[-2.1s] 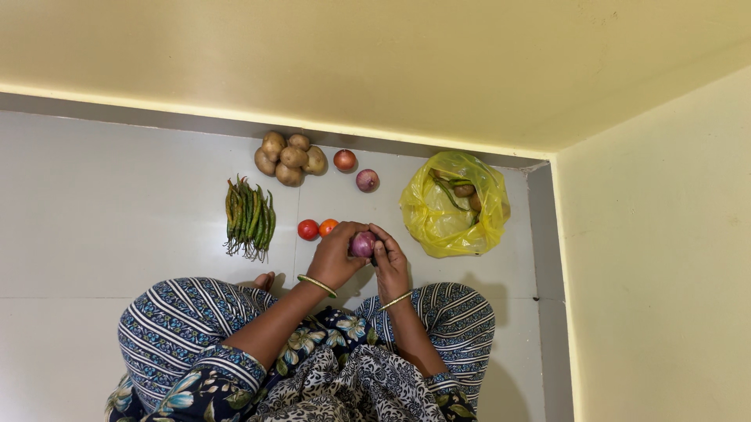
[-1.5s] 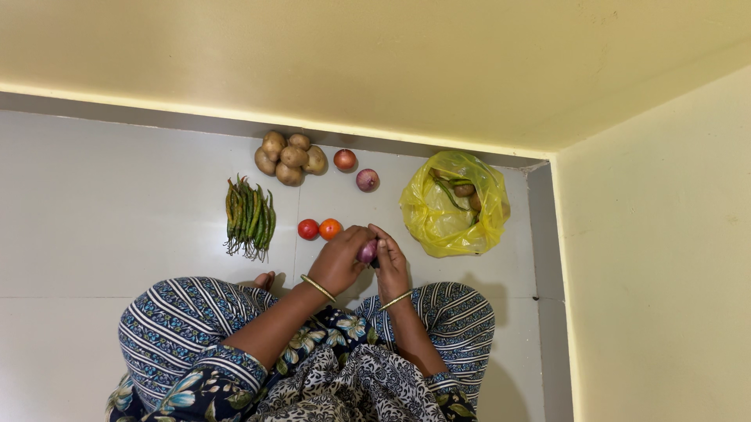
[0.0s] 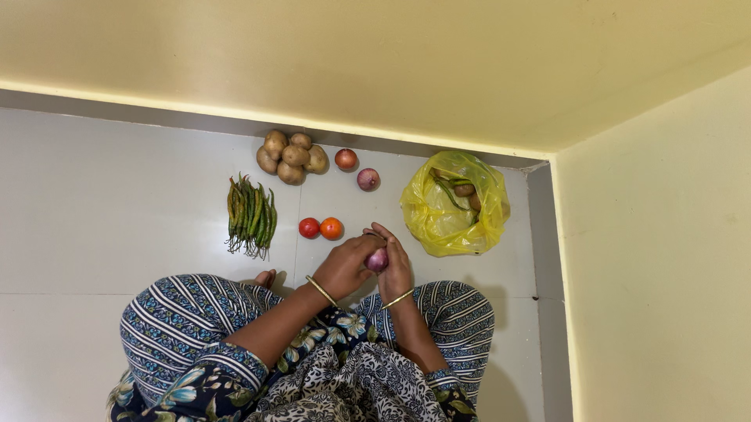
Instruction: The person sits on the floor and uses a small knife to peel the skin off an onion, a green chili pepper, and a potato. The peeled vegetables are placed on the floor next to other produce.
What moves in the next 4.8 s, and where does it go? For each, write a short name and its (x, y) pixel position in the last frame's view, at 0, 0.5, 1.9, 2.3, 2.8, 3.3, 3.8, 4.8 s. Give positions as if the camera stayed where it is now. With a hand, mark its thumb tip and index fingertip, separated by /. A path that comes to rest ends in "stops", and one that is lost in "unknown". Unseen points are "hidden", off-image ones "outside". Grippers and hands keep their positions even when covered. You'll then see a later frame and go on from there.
purple onion: (377, 258) (372, 237) (365, 245) (369, 252) (353, 230) (347, 194) (347, 183) (341, 179)
small black cloth: (375, 260) (378, 258) (371, 263) (379, 263) (359, 265) (356, 262) (356, 262) (371, 252)
left hand: (372, 274)/(384, 243) (373, 256)/(370, 220) (362, 264)/(364, 234) (364, 270)/(372, 241) (359, 245)/(349, 218) (358, 206)/(345, 184) (348, 195)/(342, 171) (335, 203)/(331, 174)
right hand: (393, 236)/(374, 225) (394, 237)/(372, 227) (378, 242)/(370, 228) (388, 240)/(370, 232) (372, 243)/(350, 248) (370, 242)/(347, 246) (367, 243)/(346, 248) (366, 248)/(363, 242)

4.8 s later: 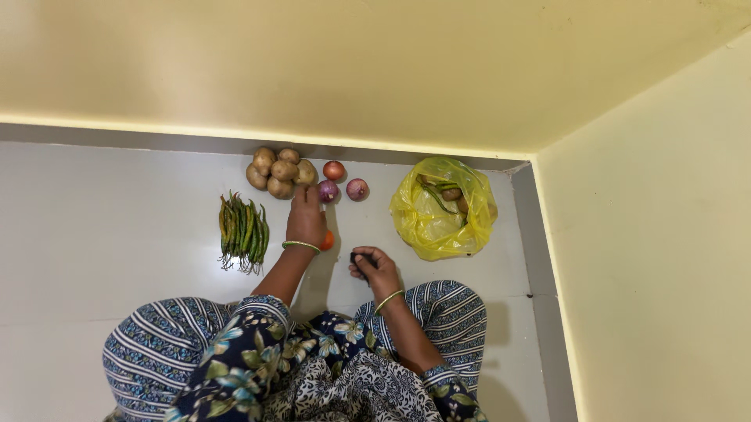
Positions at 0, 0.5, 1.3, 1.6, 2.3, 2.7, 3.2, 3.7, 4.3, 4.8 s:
small black cloth: (363, 260) (402, 244) hidden hidden hidden hidden hidden hidden (363, 259) (361, 259)
pair of green chilies: (441, 186) (441, 186) (441, 186) (437, 184) (429, 179) (425, 177) (396, 210) (342, 241) (322, 228) (347, 246)
left hand: (323, 214)/(316, 186) (291, 228)/(283, 209) (295, 227)/(293, 211) (297, 228)/(296, 212) (299, 227)/(298, 211) (300, 227)/(299, 211) (328, 247)/(332, 247) (342, 261)/(350, 264) (324, 247)/(334, 248) (343, 263)/(349, 266)
right hand: (357, 257)/(355, 251) (386, 239)/(393, 240) (441, 207)/(436, 193) (439, 202)/(440, 188) (438, 203)/(440, 189) (431, 198)/(431, 181) (390, 245)/(380, 226) (345, 298)/(328, 281) (362, 263)/(362, 249) (373, 252)/(360, 239)

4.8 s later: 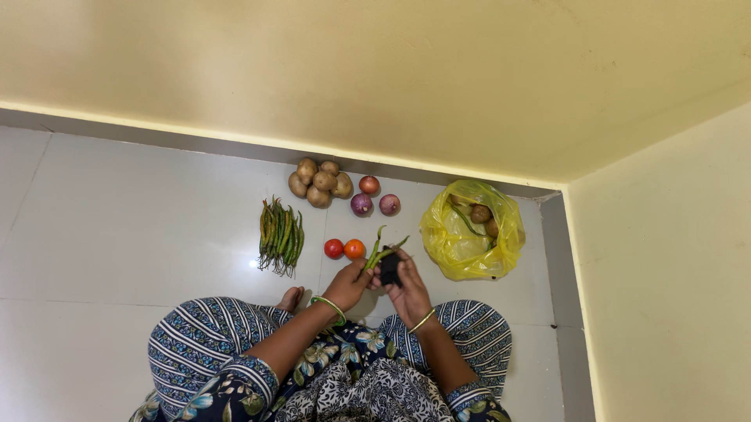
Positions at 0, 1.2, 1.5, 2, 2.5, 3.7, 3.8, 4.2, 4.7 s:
small black cloth: (390, 267) (390, 264) (388, 265) (407, 262) (383, 265) (400, 264) (405, 259) (424, 251) (400, 263)
pair of green chilies: (379, 253) (394, 257) (391, 256) (393, 264) (387, 256) (396, 260) (397, 260) (405, 261) (396, 247)
left hand: (371, 270)/(376, 273) (376, 282)/(377, 284) (377, 284)/(374, 291) (379, 287)/(375, 292) (375, 278)/(370, 284) (382, 283)/(381, 288) (381, 282)/(383, 288) (388, 283)/(393, 291) (379, 277)/(383, 282)
right hand: (402, 261)/(390, 248) (388, 268)/(387, 249) (381, 273)/(382, 250) (405, 258)/(415, 241) (391, 262)/(384, 250) (398, 264)/(409, 244) (402, 259)/(414, 240) (424, 247)/(432, 234) (388, 263)/(397, 244)

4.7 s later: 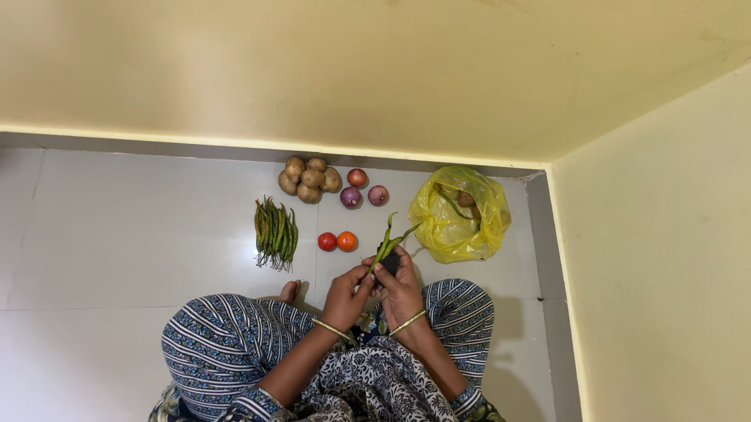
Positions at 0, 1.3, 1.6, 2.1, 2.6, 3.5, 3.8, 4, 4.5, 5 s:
small black cloth: (390, 263) (421, 256) (385, 271) (411, 256) (449, 245) (388, 273) (388, 273) (389, 273) (399, 266) (394, 270)
pair of green chilies: (386, 246) (379, 261) (390, 260) (395, 276) (400, 278) (394, 263) stops
left hand: (372, 275)/(376, 279) (365, 293)/(372, 301) (373, 295)/(378, 304) (382, 303)/(388, 313) (381, 305)/(389, 316) (374, 297)/(381, 306) (376, 296)/(382, 305) (376, 300)/(380, 307) (381, 303)/(388, 306) (379, 298)/(382, 304)
right hand: (378, 263)/(386, 244) (427, 248)/(426, 238) (377, 276)/(381, 255) (408, 250)/(409, 232) (453, 234)/(454, 221) (380, 279)/(385, 254) (379, 280)/(383, 256) (382, 279)/(385, 256) (396, 267)/(397, 246) (390, 273)/(389, 254)

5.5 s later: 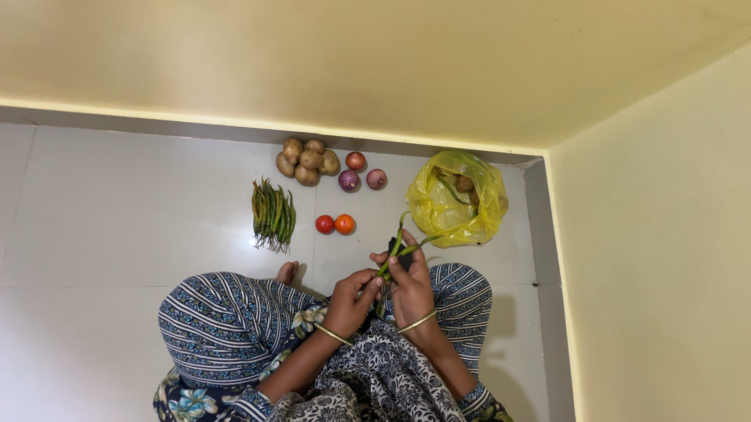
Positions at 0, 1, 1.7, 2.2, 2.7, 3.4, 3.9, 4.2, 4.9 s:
small black cloth: (399, 252) (435, 251) (437, 254) (379, 250) (373, 247) (367, 254) (378, 240) (372, 244) (371, 241)
pair of green chilies: (395, 251) (399, 227) (373, 224) (379, 229) (382, 230) (372, 225) stops
left hand: (380, 281)/(385, 280) (377, 249)/(381, 258) (355, 242)/(365, 256) (366, 251)/(368, 267) (367, 253)/(370, 267) (361, 251)/(363, 263) stops
right hand: (393, 257)/(400, 233) (436, 250)/(440, 241) (462, 268)/(449, 247) (379, 266)/(377, 246) (378, 254)/(379, 239) (369, 255)/(366, 244) (383, 243)/(380, 232) (379, 248)/(374, 236) (377, 245)/(374, 235)

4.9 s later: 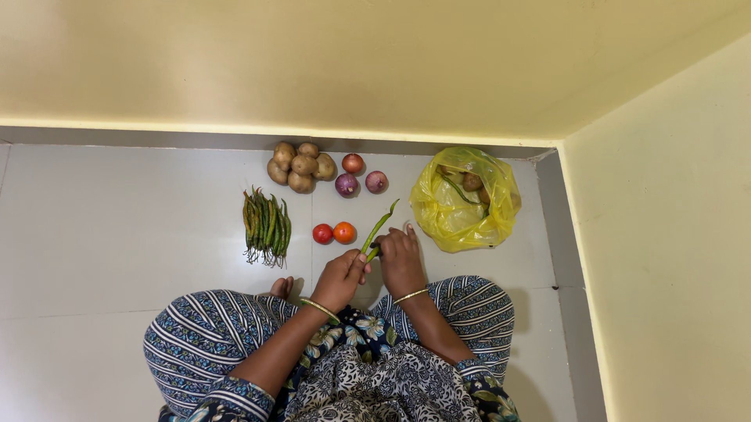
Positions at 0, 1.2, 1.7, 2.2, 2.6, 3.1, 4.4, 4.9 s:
small black cloth: (375, 247) (383, 245) (400, 238) (374, 252) (370, 265) (379, 253) (367, 264) (375, 253)
pair of green chilies: (374, 233) (365, 229) (354, 223) (367, 255) (370, 271) (373, 262) (366, 268) (370, 262)
left hand: (364, 256)/(365, 271) (354, 248)/(358, 262) (342, 240)/(349, 254) (360, 260)/(357, 275) (366, 272)/(360, 279) stops
right hand: (382, 251)/(379, 241) (388, 248)/(385, 237) (405, 241)/(403, 233) (382, 257)/(372, 241) (370, 266)/(364, 252) (387, 254)/(377, 241) (371, 265)/(361, 251) (382, 252)/(373, 241)

